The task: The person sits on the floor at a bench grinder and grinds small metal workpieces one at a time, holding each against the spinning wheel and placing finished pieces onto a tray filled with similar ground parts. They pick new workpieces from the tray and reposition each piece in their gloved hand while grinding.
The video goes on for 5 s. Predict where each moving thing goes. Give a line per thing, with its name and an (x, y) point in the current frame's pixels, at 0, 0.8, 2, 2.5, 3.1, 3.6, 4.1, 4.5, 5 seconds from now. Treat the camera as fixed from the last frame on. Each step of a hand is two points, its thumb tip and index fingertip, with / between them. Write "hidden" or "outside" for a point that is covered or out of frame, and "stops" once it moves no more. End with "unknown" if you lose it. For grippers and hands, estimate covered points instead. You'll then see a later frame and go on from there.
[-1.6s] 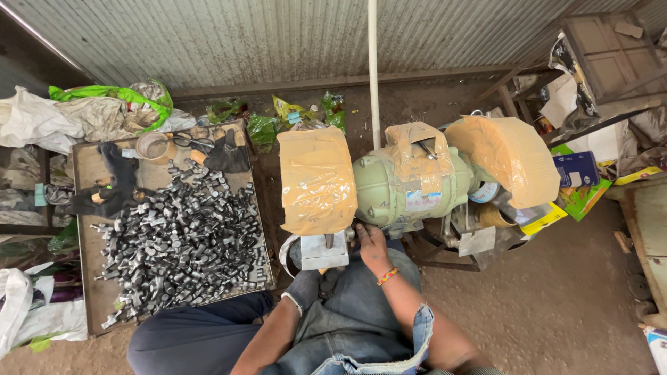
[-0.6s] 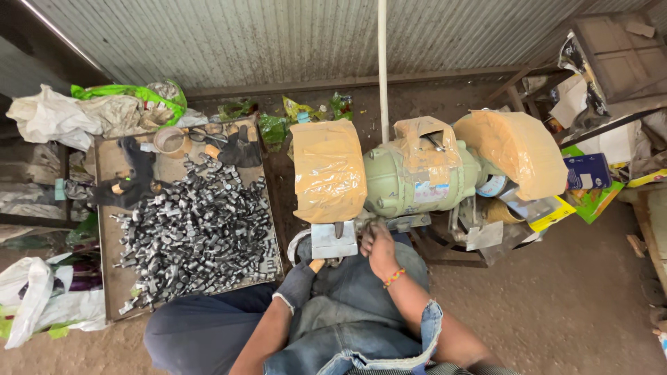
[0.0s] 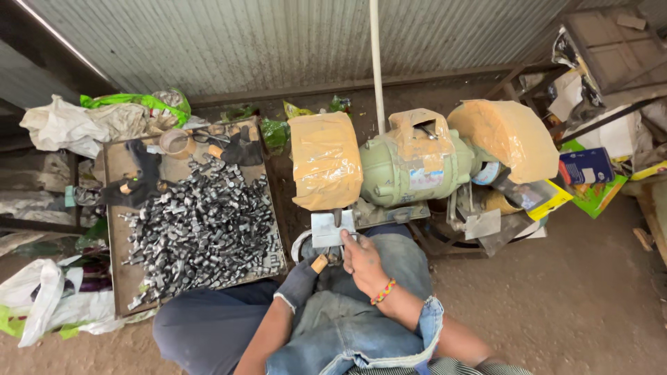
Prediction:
long steel wrench: (333, 256) (340, 257) (287, 251) (203, 212) stops
small open-ended spanner: (428, 131) (428, 131) (428, 131) (428, 131) (428, 131) (428, 131) (425, 133) (442, 241) (371, 271)
left hand: (346, 250)/(355, 255) (337, 261)/(346, 266) (307, 291)/(301, 283) (224, 310)/(211, 300) (231, 297)/(216, 292) (272, 286)/(260, 275) (292, 267)/(288, 253) (320, 274)/(314, 252) (365, 293)/(363, 280)
right hand: (345, 231)/(349, 247) (356, 245)/(353, 257) (298, 267)/(305, 263) (226, 226)/(227, 218) outside outside (418, 134)/(430, 128) (421, 225)/(421, 230) (373, 256)/(371, 259)

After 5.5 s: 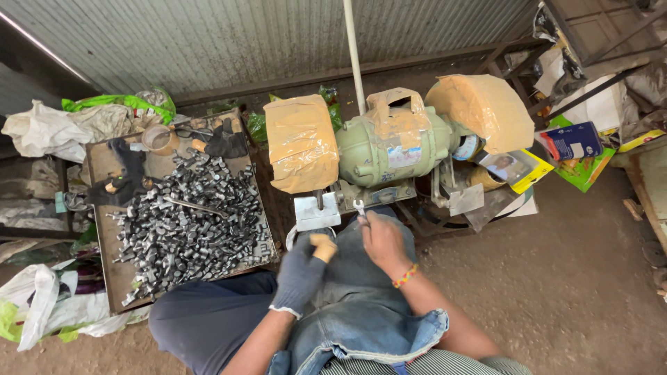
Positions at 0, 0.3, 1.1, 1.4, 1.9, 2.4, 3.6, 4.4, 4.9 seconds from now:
small open-ended spanner: (362, 213) (351, 208) (356, 209) (358, 210) (355, 210) (352, 209) (350, 204) (347, 207) (346, 200)
left hand: (330, 246)/(326, 241) (300, 214)/(287, 208) (313, 204)/(305, 200) (314, 205)/(308, 199) (312, 207)/(306, 194) (310, 206)/(303, 198) (307, 202)/(303, 199) stops
right hand: (361, 222)/(365, 225) (356, 218)/(362, 219) (357, 217)/(366, 220) (360, 219)/(367, 222) (352, 211)/(352, 208) (348, 208)/(347, 203) (343, 208)/(340, 202) (345, 213)/(340, 204) (335, 199)/(330, 192)

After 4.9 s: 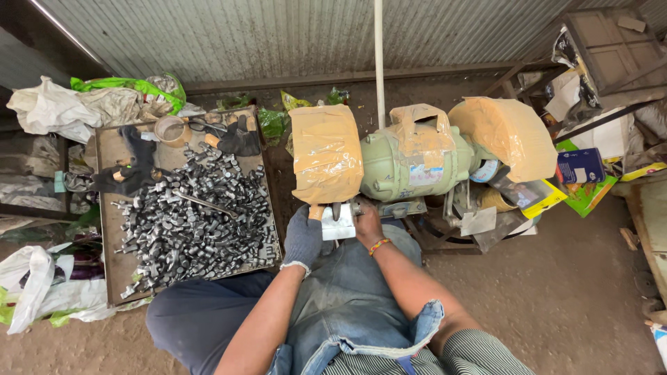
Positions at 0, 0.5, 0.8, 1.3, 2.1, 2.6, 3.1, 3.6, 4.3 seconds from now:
small open-ended spanner: (357, 209) (356, 212) (358, 219) (356, 206) (356, 208) (355, 207) (356, 215) (357, 215) (361, 231)
left hand: (319, 207)/(314, 208) (319, 204)/(315, 210) (319, 205)/(314, 208) (318, 205)/(314, 207) (330, 238)/(316, 197) (328, 225)/(322, 211) (324, 232)/(323, 211) stops
right hand: (346, 207)/(342, 199) (353, 213)/(350, 205) (354, 223)/(357, 218) (338, 203)/(340, 183) (339, 207)/(342, 194) (340, 206)/(342, 192) (345, 213)/(343, 197) (344, 215)/(347, 200) (361, 212)/(356, 214)

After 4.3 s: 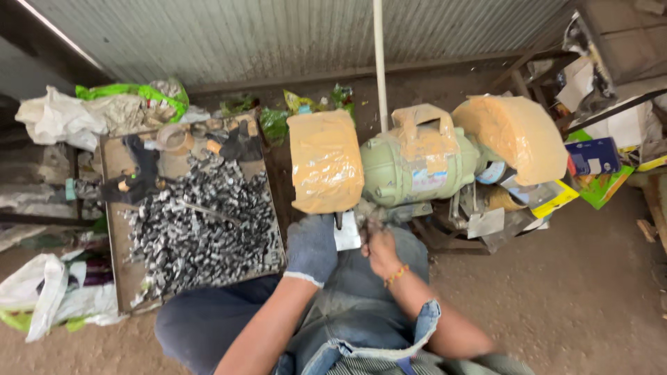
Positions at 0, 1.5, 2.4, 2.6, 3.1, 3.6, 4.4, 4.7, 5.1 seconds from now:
small open-ended spanner: (366, 233) (360, 222) (360, 215) (359, 216) (358, 211) (358, 211) (364, 223) stops
right hand: (366, 214)/(361, 216) (372, 204)/(361, 195) (372, 198)/(364, 187) (372, 198)/(364, 186) (376, 191)/(366, 194) (375, 190)/(366, 184) (364, 225)/(362, 224) (362, 224)/(361, 223) (353, 225)/(360, 209)

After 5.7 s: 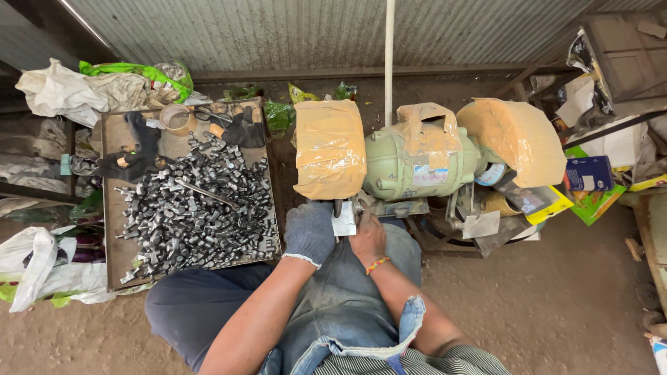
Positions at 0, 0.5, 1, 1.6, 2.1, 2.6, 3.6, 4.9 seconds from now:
small open-ended spanner: (360, 214) (360, 213) (366, 217) (359, 220) (359, 210) (361, 218) (368, 226) (367, 230)
right hand: (350, 213)/(360, 197) (353, 218)/(363, 207) (375, 230)/(378, 227) (356, 226)/(356, 212) (348, 211)/(354, 196) (361, 225)/(361, 217) (365, 218)/(358, 229) (362, 220)/(355, 225)

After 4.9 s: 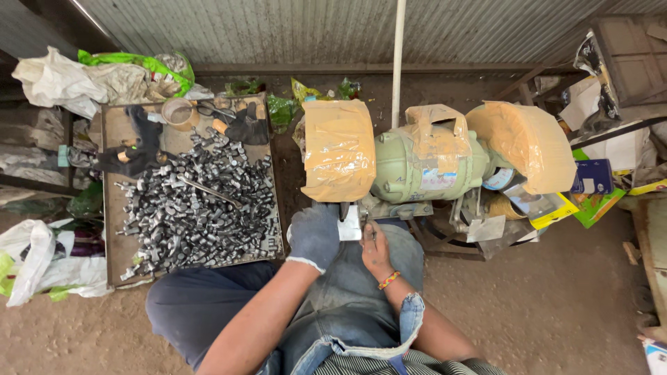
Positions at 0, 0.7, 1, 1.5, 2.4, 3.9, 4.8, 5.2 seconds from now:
right hand: (366, 220)/(358, 225) (366, 218)/(357, 221) (366, 219)/(357, 223) (368, 222)/(361, 233) (368, 225)/(363, 237) (363, 219)/(358, 225) (372, 221)/(370, 245) (374, 224)/(377, 248)

